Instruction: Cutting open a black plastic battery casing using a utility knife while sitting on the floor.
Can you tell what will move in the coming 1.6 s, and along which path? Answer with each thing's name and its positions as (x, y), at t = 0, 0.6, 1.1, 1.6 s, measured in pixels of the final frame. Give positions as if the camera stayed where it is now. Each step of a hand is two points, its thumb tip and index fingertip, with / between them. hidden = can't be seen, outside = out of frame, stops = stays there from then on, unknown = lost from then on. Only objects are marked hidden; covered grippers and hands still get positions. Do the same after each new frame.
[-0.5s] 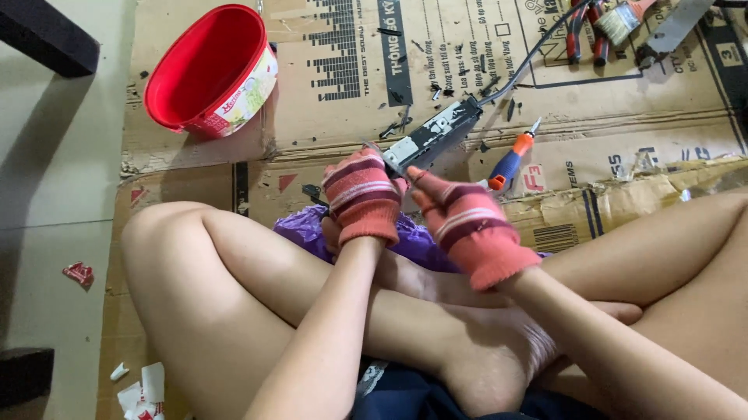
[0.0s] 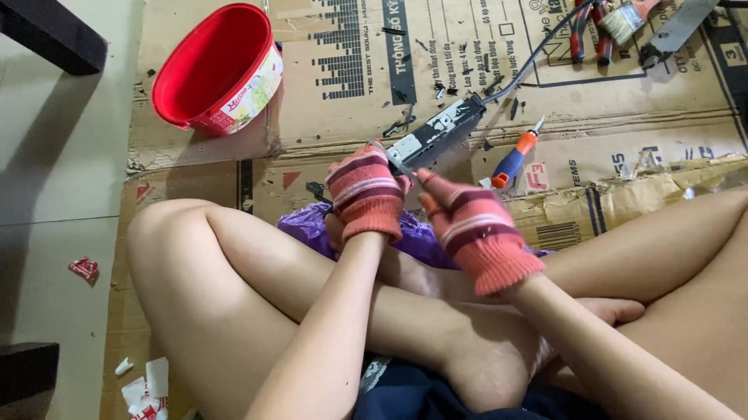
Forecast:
yellow-handled knife: (409, 175) (461, 124) (449, 104) (471, 109)
black plastic battery casing with cable: hidden (412, 134) (412, 134) (418, 120)
right hand: (433, 195)/(422, 174) (428, 128)/(421, 130) (422, 131)/(414, 134) (451, 128)/(458, 132)

